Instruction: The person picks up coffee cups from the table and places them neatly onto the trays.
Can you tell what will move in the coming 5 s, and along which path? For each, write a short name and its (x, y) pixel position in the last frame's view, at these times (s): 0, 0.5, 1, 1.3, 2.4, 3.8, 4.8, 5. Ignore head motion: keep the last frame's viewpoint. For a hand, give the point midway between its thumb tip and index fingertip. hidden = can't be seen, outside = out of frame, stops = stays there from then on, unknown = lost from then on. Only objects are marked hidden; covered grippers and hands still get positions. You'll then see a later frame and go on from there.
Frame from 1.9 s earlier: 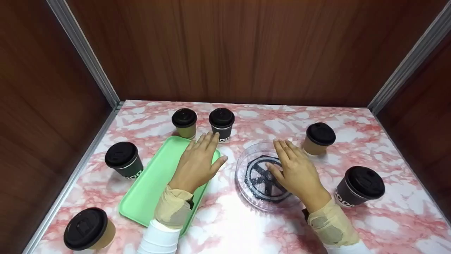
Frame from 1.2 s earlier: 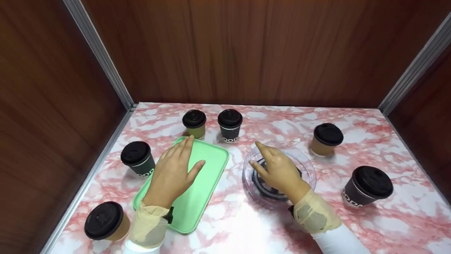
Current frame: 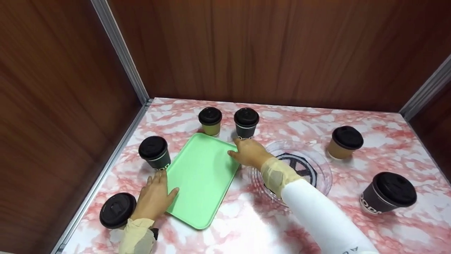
green rectangular tray: (201, 178) (201, 177) (203, 177) (206, 178) (213, 183) stops
left hand: (174, 177) (169, 184) (173, 189) (177, 194) (188, 211) stops
right hand: (235, 145) (246, 150) (250, 147) (250, 146) (250, 147) (237, 139) (252, 107) (252, 110)

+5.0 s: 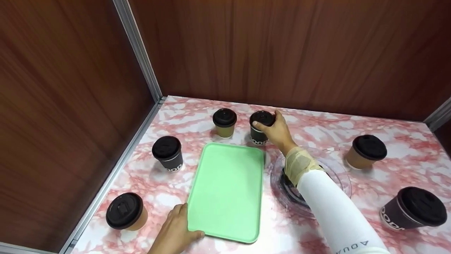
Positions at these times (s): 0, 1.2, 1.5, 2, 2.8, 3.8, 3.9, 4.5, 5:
black lidded coffee cup with white lettering: (261, 128) (263, 129) (262, 130) (259, 137) (255, 145) (252, 149) stops
right hand: (269, 113) (269, 118) (267, 120) (265, 127) (260, 135) (256, 140) (256, 140) (256, 139) (259, 133)

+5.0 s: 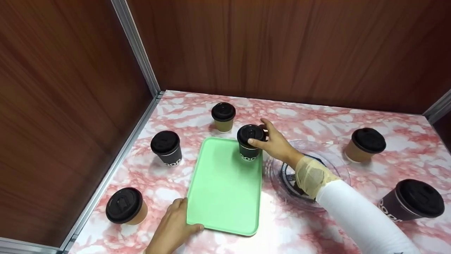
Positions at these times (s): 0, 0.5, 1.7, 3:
right hand: (258, 127) (255, 121) (238, 99) (224, 103)

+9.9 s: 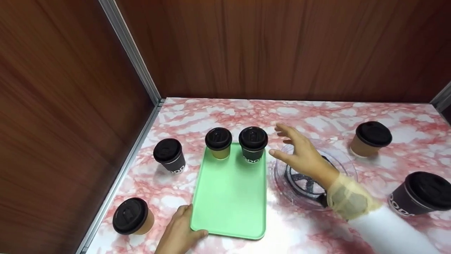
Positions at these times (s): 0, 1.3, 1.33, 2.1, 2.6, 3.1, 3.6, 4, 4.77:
left hand: (205, 216) (204, 216) (204, 216) (206, 215) (206, 215) (202, 214) (170, 202) (139, 194) (139, 208)
right hand: (275, 135) (267, 196) (267, 196) (270, 199) stops

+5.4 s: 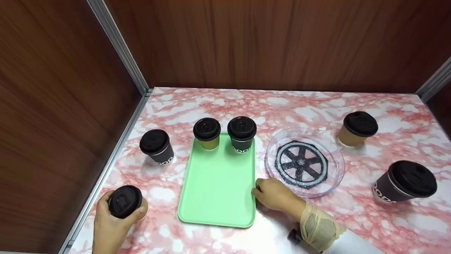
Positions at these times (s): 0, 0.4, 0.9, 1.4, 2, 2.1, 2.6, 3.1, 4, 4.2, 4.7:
tan coffee cup with black lid: (127, 202) (135, 197) (149, 181) (174, 172) (191, 185) stops
left hand: (132, 197) (141, 192) (157, 176) (180, 168) (197, 180) (197, 181) (195, 182) (196, 184) (186, 180) (174, 173) (155, 158)

